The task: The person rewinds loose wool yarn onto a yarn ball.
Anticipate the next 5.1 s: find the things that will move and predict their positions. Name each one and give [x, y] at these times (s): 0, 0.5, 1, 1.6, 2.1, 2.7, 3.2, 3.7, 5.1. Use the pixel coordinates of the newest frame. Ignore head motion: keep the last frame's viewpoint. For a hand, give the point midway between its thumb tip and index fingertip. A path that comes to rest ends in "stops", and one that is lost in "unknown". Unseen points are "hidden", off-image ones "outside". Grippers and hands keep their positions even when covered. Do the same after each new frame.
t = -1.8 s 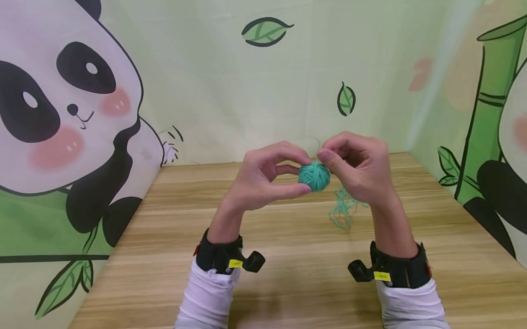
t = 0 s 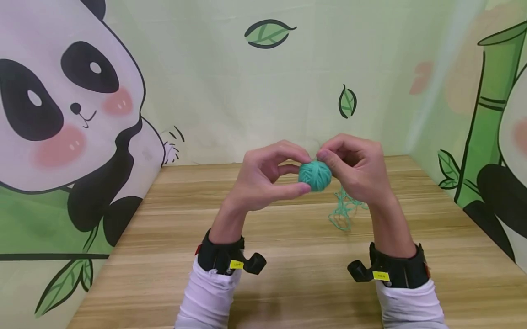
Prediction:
teal yarn ball with loose strand: [315, 175] [310, 167] [304, 155] [299, 147] [298, 146] [299, 145] [302, 148] [309, 158] [314, 173]
left hand: [300, 175] [297, 168] [292, 158] [287, 152] [287, 150] [288, 150] [291, 152] [298, 161] [300, 172]
right hand: [313, 159] [306, 161] [301, 172] [298, 177] [298, 179] [300, 179] [309, 167] [316, 158] [313, 154]

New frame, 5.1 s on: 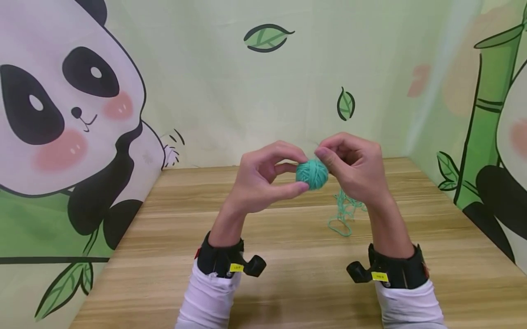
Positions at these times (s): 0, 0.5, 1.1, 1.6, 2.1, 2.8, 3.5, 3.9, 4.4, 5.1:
teal yarn ball with loose strand: [312, 175] [308, 167] [302, 157] [302, 155] [299, 151] stops
left hand: [298, 174] [294, 168] [289, 160] [289, 159] stops
right hand: [311, 156] [304, 163] [304, 174] [302, 173] [300, 175] stops

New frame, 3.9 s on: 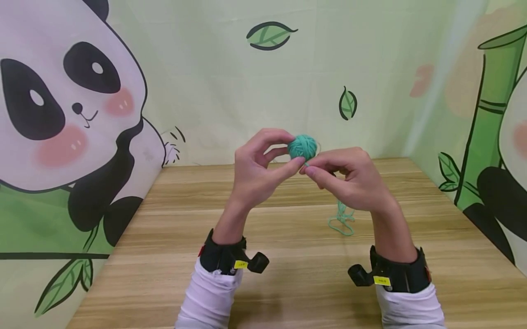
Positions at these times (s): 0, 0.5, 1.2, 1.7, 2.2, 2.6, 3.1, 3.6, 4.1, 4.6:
teal yarn ball with loose strand: [302, 148] [303, 149] [302, 150] [305, 151] [309, 162] [314, 168] [316, 174] [313, 170] [307, 159] [301, 150]
left hand: [292, 152] [292, 153] [292, 154] [294, 157] [298, 164] [302, 170] [302, 174] [299, 171] [293, 162] [288, 153]
right hand: [302, 175] [301, 175] [300, 175] [307, 167] [314, 159] [314, 156] [312, 154] [304, 161] [304, 173] [297, 180]

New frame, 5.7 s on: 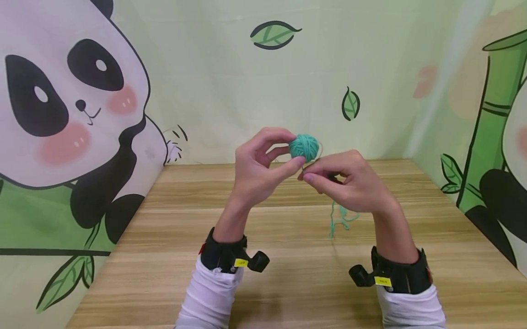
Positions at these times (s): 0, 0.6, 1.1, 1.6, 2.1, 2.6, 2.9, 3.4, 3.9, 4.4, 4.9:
teal yarn ball with loose strand: [304, 148] [305, 150] [307, 150] [309, 152] [315, 163] [318, 169] [317, 169] [316, 167] [313, 163] [308, 154] [305, 149]
left hand: [293, 153] [294, 153] [296, 154] [298, 157] [303, 165] [304, 169] [303, 169] unknown
right hand: [301, 181] [302, 181] [308, 173] [316, 164] [325, 152] [321, 152] [317, 154] [308, 158] [307, 169] [303, 176] [297, 179]

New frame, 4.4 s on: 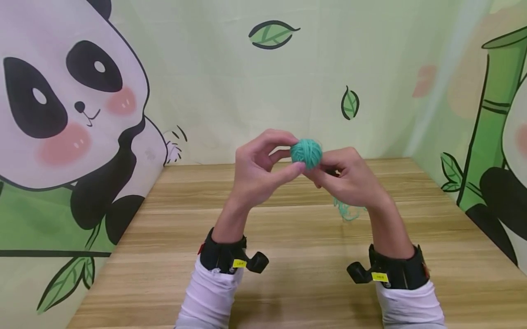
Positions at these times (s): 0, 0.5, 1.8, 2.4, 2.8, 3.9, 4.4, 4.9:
teal yarn ball with loose strand: [306, 154] [303, 149] [304, 149] [303, 148] [303, 148] [309, 160] [312, 163] [314, 166]
left hand: [293, 157] [291, 153] [292, 152] [292, 152] [292, 153] [299, 163] [301, 166] [301, 168]
right hand: [302, 176] [296, 178] [297, 184] [302, 173] [307, 167] [314, 161] [316, 158] [316, 157]

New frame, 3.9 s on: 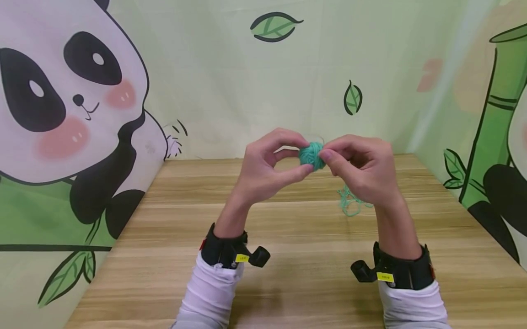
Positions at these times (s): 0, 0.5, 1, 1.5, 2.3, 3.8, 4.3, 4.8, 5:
teal yarn ball with loose strand: [312, 156] [315, 160] [317, 162] [317, 162] [320, 169] [310, 151] [307, 147] [305, 143] [306, 142]
right hand: [317, 158] [319, 154] [319, 153] [319, 153] [319, 148] [310, 161] [305, 169] [301, 174] [300, 175]

